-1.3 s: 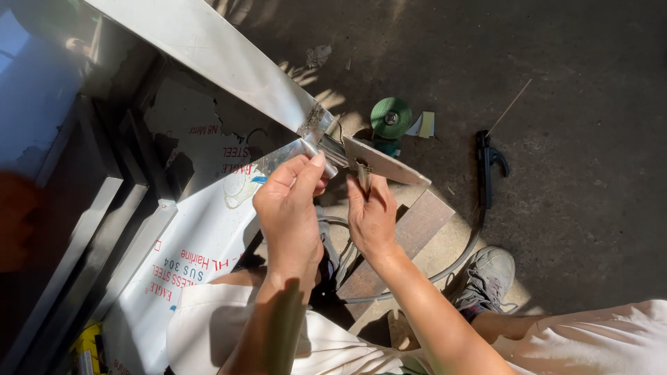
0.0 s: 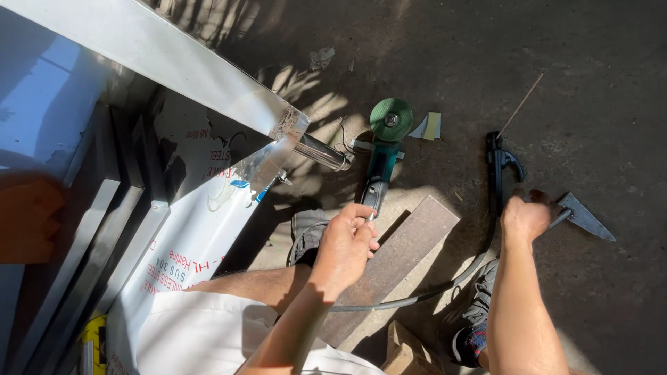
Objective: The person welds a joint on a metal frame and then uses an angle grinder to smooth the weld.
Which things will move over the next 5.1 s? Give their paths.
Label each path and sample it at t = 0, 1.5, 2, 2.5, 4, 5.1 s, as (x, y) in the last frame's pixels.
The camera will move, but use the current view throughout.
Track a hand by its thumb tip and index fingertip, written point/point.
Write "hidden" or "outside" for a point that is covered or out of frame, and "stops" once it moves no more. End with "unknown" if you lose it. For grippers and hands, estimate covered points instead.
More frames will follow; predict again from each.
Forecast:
black electrode holder with welding rod: (496, 169) (627, 162) outside outside outside (413, 256)
short thin welding rod stub: (371, 217) hidden hidden hidden (526, 175) (294, 137)
right hand: (526, 205)/(539, 210) (658, 139)/(607, 155) (571, 275)/(617, 286) outside (605, 339)/(655, 308) (363, 290)/(405, 251)

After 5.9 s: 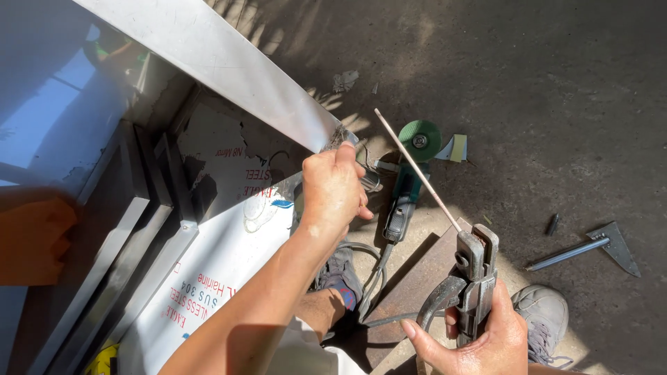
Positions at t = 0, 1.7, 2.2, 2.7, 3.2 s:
black electrode holder with welding rod: (472, 286) (422, 282) (422, 284) (428, 295) (421, 288)
left hand: (351, 145)/(363, 175) (389, 295)/(375, 291) (392, 298)/(378, 295) (400, 302)/(383, 301) (394, 300)/(381, 296)
right hand: (410, 324)/(455, 278) (409, 297)/(424, 268) (411, 301)/(421, 275) (414, 313)/(434, 279) (411, 305)/(427, 271)

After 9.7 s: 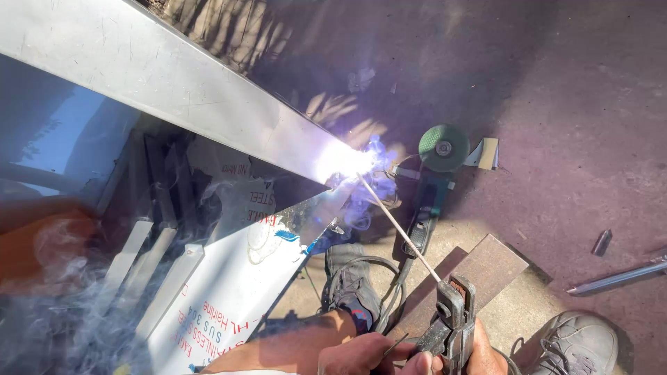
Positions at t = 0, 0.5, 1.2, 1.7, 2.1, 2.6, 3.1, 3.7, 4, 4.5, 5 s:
black electrode holder with welding rod: (454, 325) (440, 359) (449, 340) (449, 339) (453, 345) (447, 339) (448, 336) (447, 336) (449, 337) (567, 261) (566, 234)
short thin welding rod stub: hidden (408, 362) (400, 346) (400, 344) (405, 350) (401, 344) (403, 343) (403, 344) (405, 344) (183, 319) (192, 293)
right hand: (440, 344)/(462, 304) (421, 364)/(447, 324) (436, 347)/(443, 312) (436, 346)/(440, 310) (433, 347)/(447, 315) (428, 344)/(444, 308) (439, 347)/(450, 312) (429, 346)/(446, 305) (429, 349)/(448, 309) (557, 256)/(589, 247) (556, 236)/(557, 245)

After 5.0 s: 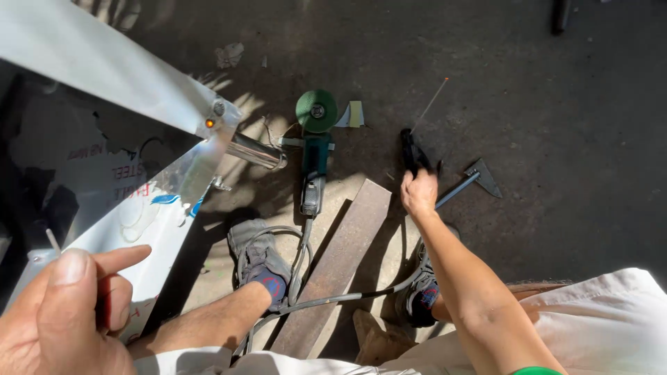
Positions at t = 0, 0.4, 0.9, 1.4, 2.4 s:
metal chipping hammer with triangular head: (471, 179) (470, 177) (333, 82) (150, 156) (166, 154)
short thin welding rod stub: (53, 242) (132, 224) (222, 204) (202, 213) (208, 208)
left hand: (84, 255)/(132, 260) (214, 254)/(222, 252) (206, 231)/(213, 219) (192, 243)/(193, 234) (200, 239)/(197, 228)
right hand: (413, 170)/(416, 177) (447, 191)/(458, 202) (347, 139)/(349, 119) (264, 185)/(258, 149) (264, 184)/(262, 151)

